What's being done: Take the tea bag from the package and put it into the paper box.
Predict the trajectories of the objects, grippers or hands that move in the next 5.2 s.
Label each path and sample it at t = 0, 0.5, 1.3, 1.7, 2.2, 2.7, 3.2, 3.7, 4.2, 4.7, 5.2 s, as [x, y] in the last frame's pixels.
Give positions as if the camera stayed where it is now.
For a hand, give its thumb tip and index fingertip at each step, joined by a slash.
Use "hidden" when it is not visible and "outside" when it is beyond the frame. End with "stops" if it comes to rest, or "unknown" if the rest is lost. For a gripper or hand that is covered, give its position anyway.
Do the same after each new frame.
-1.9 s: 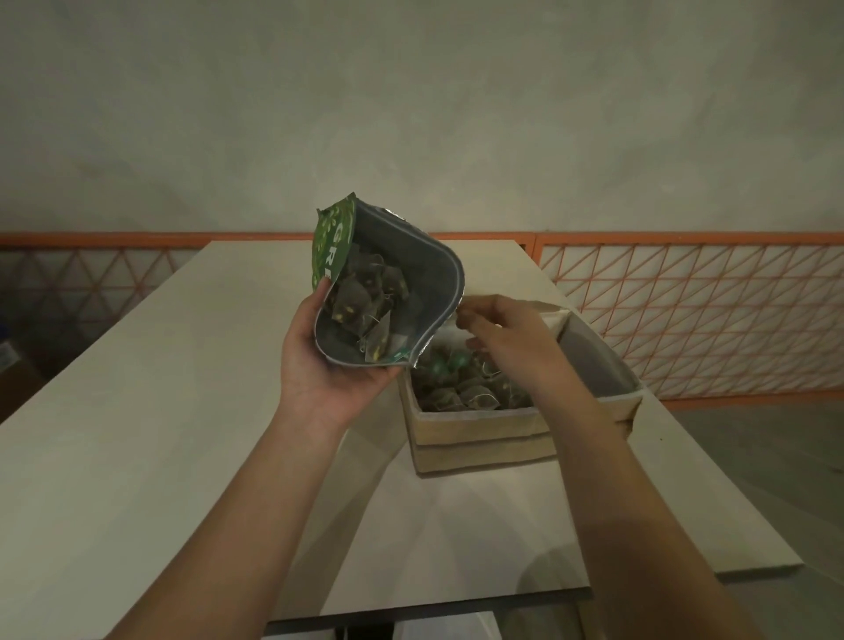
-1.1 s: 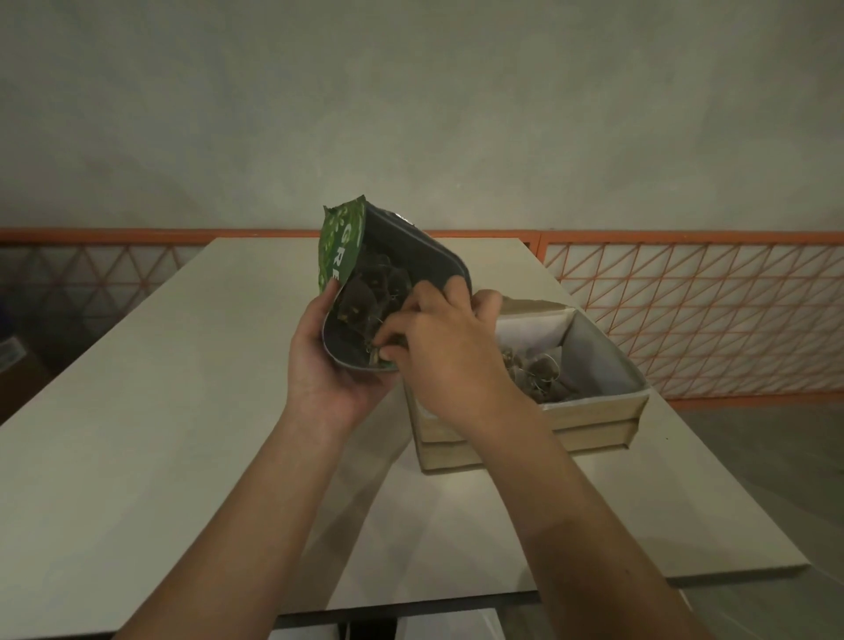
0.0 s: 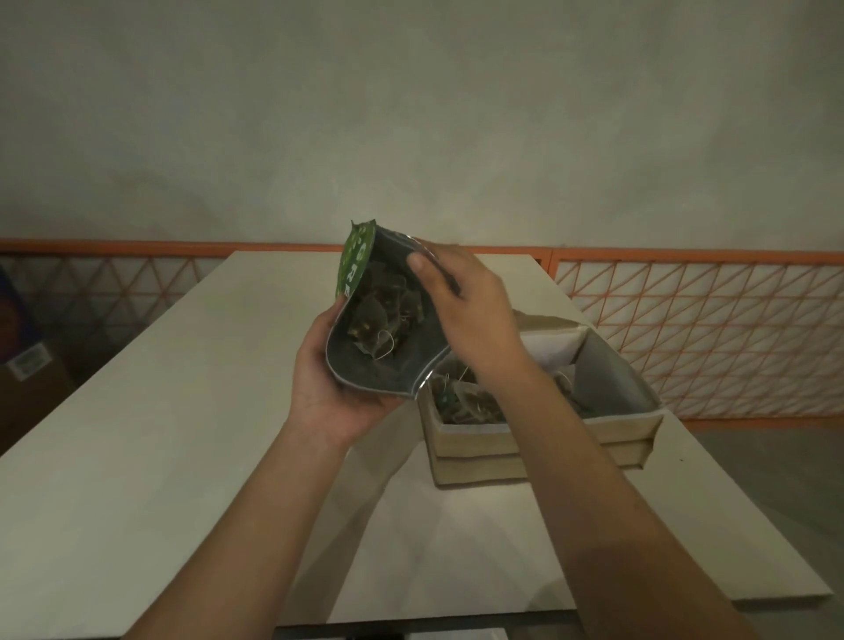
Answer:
green foil tea pouch: [388, 310] [364, 259] [384, 301] [394, 303] [393, 310] [401, 308] stops
pyramid tea bag: hidden hidden [390, 361] [385, 359] [389, 366] [519, 289] [468, 397] hidden hidden hidden hidden
pyramid tea bag: hidden hidden hidden hidden hidden [415, 342] [413, 345] [413, 357] [497, 316] [576, 328] [493, 364]
pyramid tea bag: hidden hidden hidden hidden hidden hidden hidden [416, 321] [417, 329] [431, 339] [426, 340]
left hand: [352, 299]/[406, 301] [338, 263]/[390, 262] [357, 289]/[409, 290] [352, 300]/[405, 304] [357, 304]/[408, 307] [358, 304]/[403, 302] [360, 307]/[405, 299] [361, 309]/[411, 304] [360, 305]/[404, 300] [364, 305]/[408, 299] [366, 306]/[411, 301]
right hand: [414, 255]/[404, 237] [409, 251]/[394, 215] [422, 264]/[411, 239] [405, 345]/[423, 337] [398, 363]/[403, 352] [534, 290]/[546, 295] [465, 390]/[474, 386] [400, 367]/[431, 328] [487, 315]/[501, 326] [561, 326]/[581, 336] [485, 367]/[495, 344]

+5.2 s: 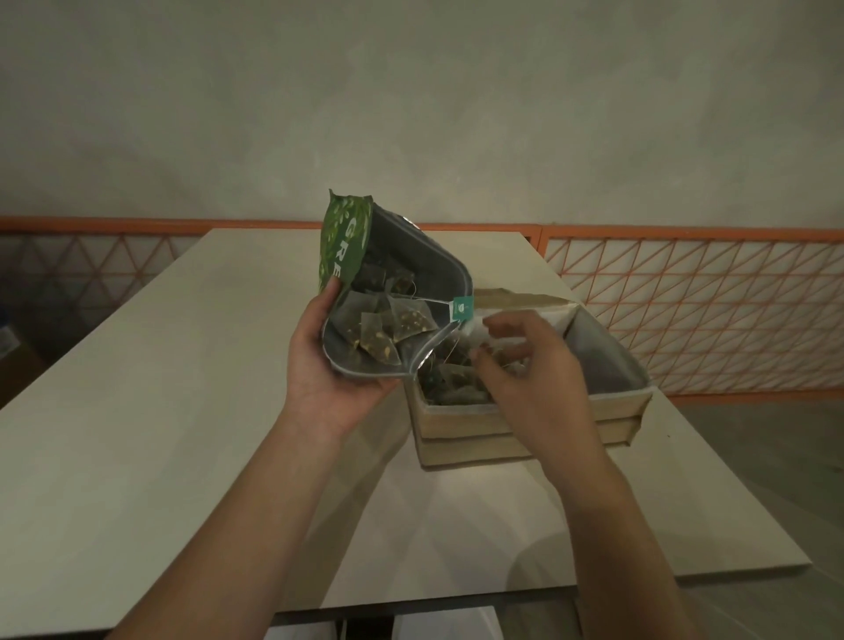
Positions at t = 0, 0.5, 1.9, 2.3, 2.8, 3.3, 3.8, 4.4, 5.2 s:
pyramid tea bag: [410, 318] [416, 317] [467, 382] hidden hidden hidden hidden hidden hidden
pyramid tea bag: hidden hidden [388, 300] [399, 301] [491, 335] [477, 363] hidden hidden hidden
pyramid tea bag: hidden hidden hidden hidden [420, 321] [414, 322] [414, 324] [417, 332] [429, 339]
pyramid tea bag: hidden hidden [384, 334] [380, 333] [374, 331] [370, 332] [365, 337] [378, 333] [380, 332]
right hand: [472, 346]/[482, 322] [429, 320]/[426, 312] [453, 343]/[492, 330] [487, 257]/[487, 272] [538, 221]/[527, 239] [487, 321]/[484, 325] [380, 316]/[404, 289] [496, 295]/[494, 302] [467, 312]/[464, 314]

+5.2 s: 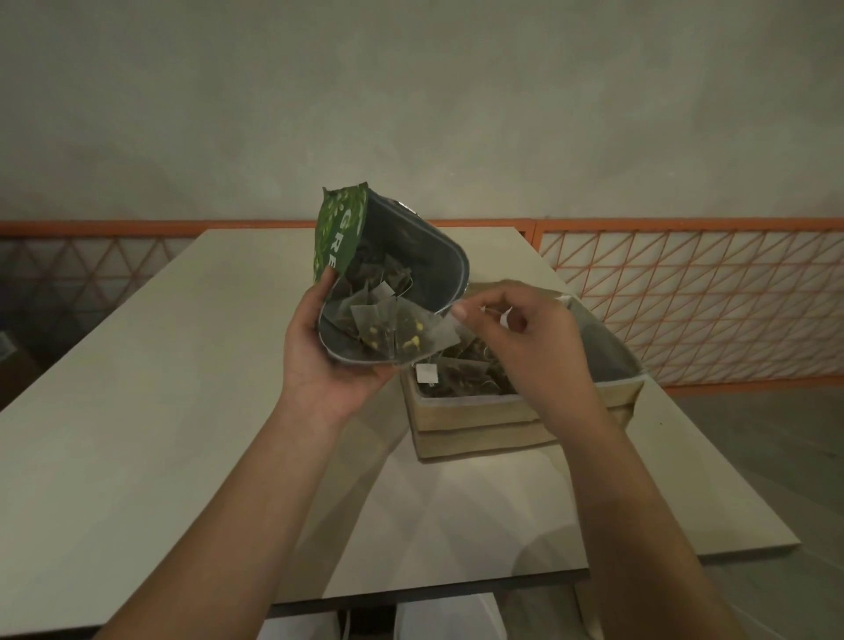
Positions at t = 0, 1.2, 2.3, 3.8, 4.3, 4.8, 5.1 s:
pyramid tea bag: [422, 333] [502, 327] hidden hidden hidden hidden hidden
pyramid tea bag: hidden hidden hidden [362, 330] [455, 276] [542, 320] [473, 353]
left hand: [342, 274]/[386, 271] [342, 272]/[387, 264] [335, 282]/[384, 276] [330, 288]/[381, 281] [334, 278]/[382, 274] [341, 278]/[389, 273] [342, 278]/[387, 273]
right hand: [458, 305]/[456, 307] [497, 337]/[502, 345] [359, 351]/[380, 324] [361, 325]/[359, 310] [477, 269]/[482, 256] [513, 317]/[536, 277] [454, 357]/[457, 346]

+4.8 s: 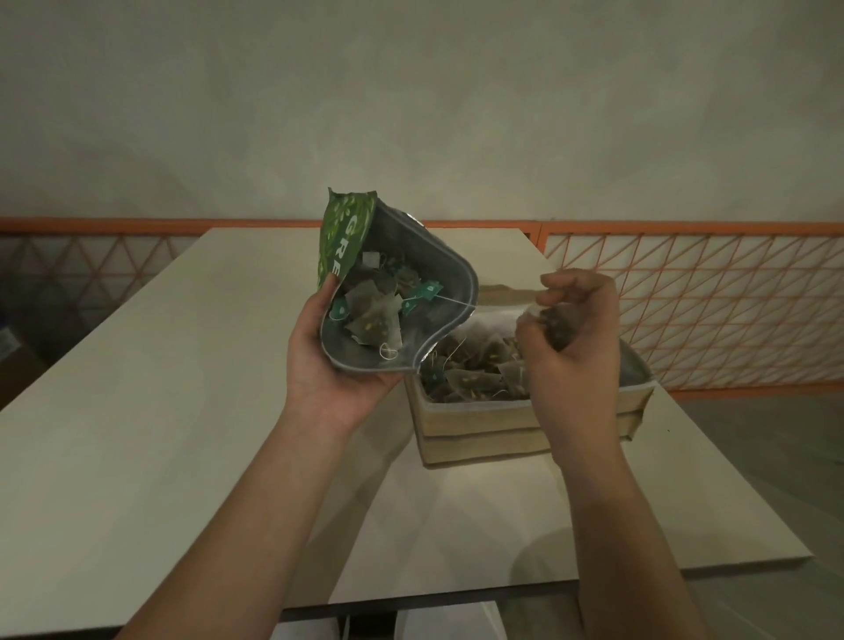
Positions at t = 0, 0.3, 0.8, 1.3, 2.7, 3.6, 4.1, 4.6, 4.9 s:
pyramid tea bag: [550, 325] [479, 357] hidden hidden hidden hidden hidden hidden hidden
pyramid tea bag: [376, 322] [376, 323] [374, 323] [478, 258] hidden hidden hidden hidden hidden
pyramid tea bag: hidden hidden hidden hidden [375, 331] [373, 332] [365, 335] [443, 284] [581, 256]
right hand: [520, 321]/[544, 280] [459, 360]/[463, 349] [371, 323]/[404, 315] [492, 273]/[494, 277] [437, 293]/[435, 297] [497, 309]/[503, 284] [345, 324]/[363, 315] [434, 300]/[443, 266] [575, 260]/[602, 242]

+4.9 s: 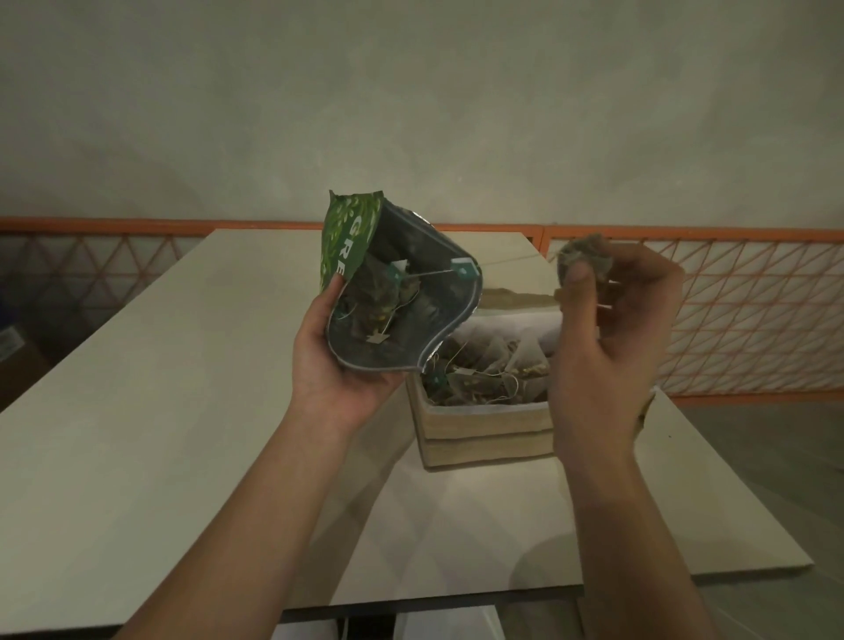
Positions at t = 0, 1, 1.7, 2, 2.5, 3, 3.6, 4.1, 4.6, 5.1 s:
pyramid tea bag: [374, 298] [373, 303] [530, 340] [529, 358] hidden hidden hidden hidden hidden hidden
pyramid tea bag: hidden hidden hidden hidden hidden hidden [407, 280] [605, 208] hidden hidden
right hand: [577, 266]/[604, 248] [439, 305]/[441, 301] [554, 241]/[547, 234] [513, 325]/[513, 321] [478, 288]/[478, 272] [373, 297]/[377, 288] [376, 286]/[396, 278] [577, 187]/[566, 180] [481, 312]/[480, 301] [463, 292]/[459, 281]

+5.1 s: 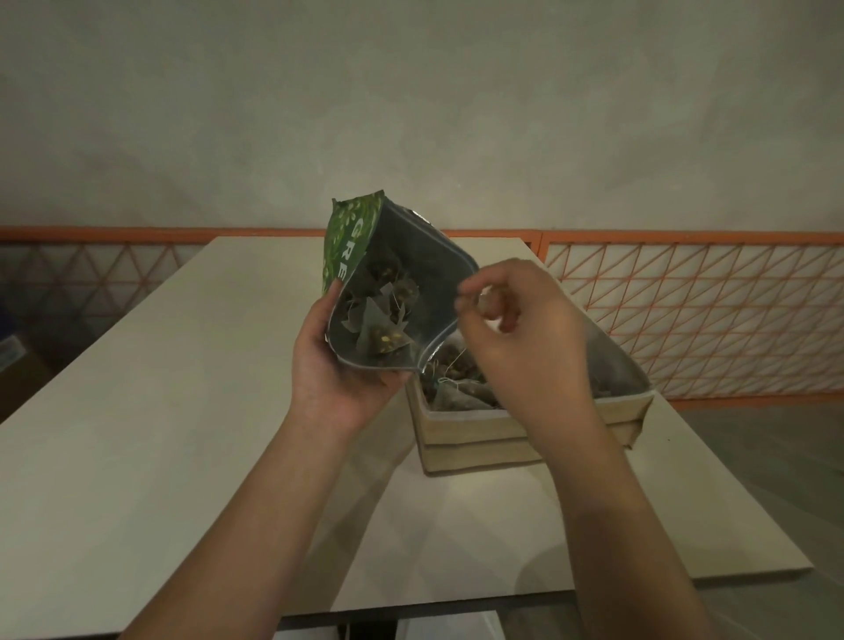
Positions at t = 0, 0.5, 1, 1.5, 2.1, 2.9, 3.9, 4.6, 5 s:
green foil tea pouch: [393, 281] [391, 285] [392, 281] [389, 282] [390, 283] [390, 279] [377, 272] [377, 250] [391, 265]
pyramid tea bag: [381, 331] [379, 345] [530, 297] hidden hidden hidden hidden hidden hidden
pyramid tea bag: hidden hidden hidden hidden [362, 317] [492, 273] hidden hidden hidden
left hand: [348, 285]/[398, 278] [343, 292]/[395, 289] [344, 288]/[393, 279] [344, 286]/[399, 281] [338, 289]/[390, 287] [343, 287]/[395, 276] [333, 276]/[385, 266] [340, 251]/[394, 241] [340, 274]/[386, 263]
right hand: [461, 299]/[457, 288] [364, 347]/[376, 343] [523, 289]/[531, 259] [431, 293]/[426, 284] [348, 317]/[363, 318] [468, 271]/[501, 241] [449, 242]/[430, 216] [451, 241]/[449, 202] [396, 290]/[411, 268]

